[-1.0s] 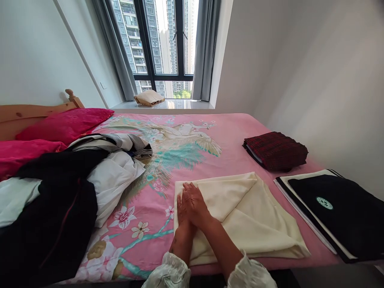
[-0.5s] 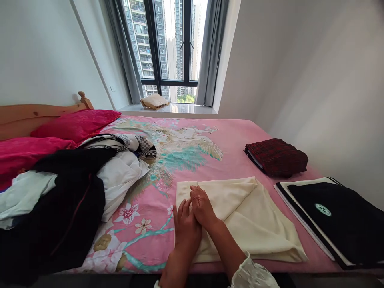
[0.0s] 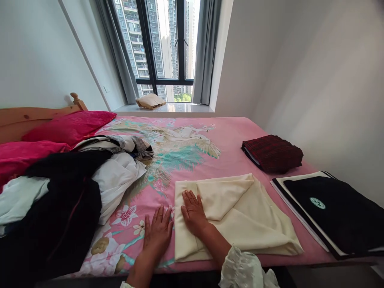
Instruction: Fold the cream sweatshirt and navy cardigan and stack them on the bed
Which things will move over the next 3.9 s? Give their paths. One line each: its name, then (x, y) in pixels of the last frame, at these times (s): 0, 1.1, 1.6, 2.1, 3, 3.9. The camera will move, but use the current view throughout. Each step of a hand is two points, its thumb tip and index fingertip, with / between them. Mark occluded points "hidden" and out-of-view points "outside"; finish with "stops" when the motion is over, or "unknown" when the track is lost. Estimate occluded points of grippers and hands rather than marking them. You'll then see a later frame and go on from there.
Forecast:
cream printed sweatshirt: (233, 218) (259, 206) (264, 206) (263, 210) (259, 210) hidden
left hand: (169, 221)/(170, 209) (263, 195)/(256, 185) (269, 200)/(270, 187) (276, 211)/(273, 192) (244, 174)/(237, 176) unknown

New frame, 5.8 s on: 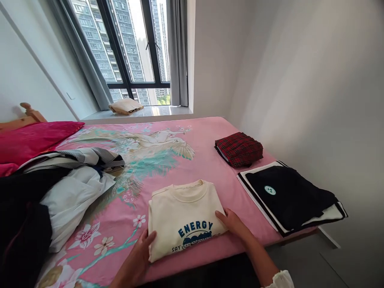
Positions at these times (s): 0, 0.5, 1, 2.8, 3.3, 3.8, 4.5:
cream printed sweatshirt: (187, 218) (188, 228) (189, 228) (186, 228) (187, 226) (239, 214) (294, 192)

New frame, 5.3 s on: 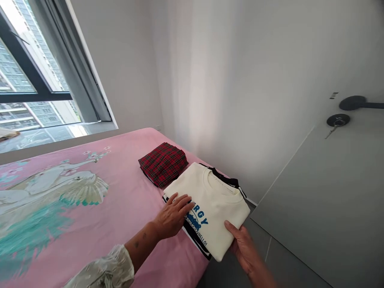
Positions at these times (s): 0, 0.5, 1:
left hand: (183, 216)/(195, 205) (193, 211)/(203, 201) (200, 210)/(199, 195)
right hand: (227, 220)/(228, 212) (232, 210)/(232, 204) (208, 199)/(208, 184)

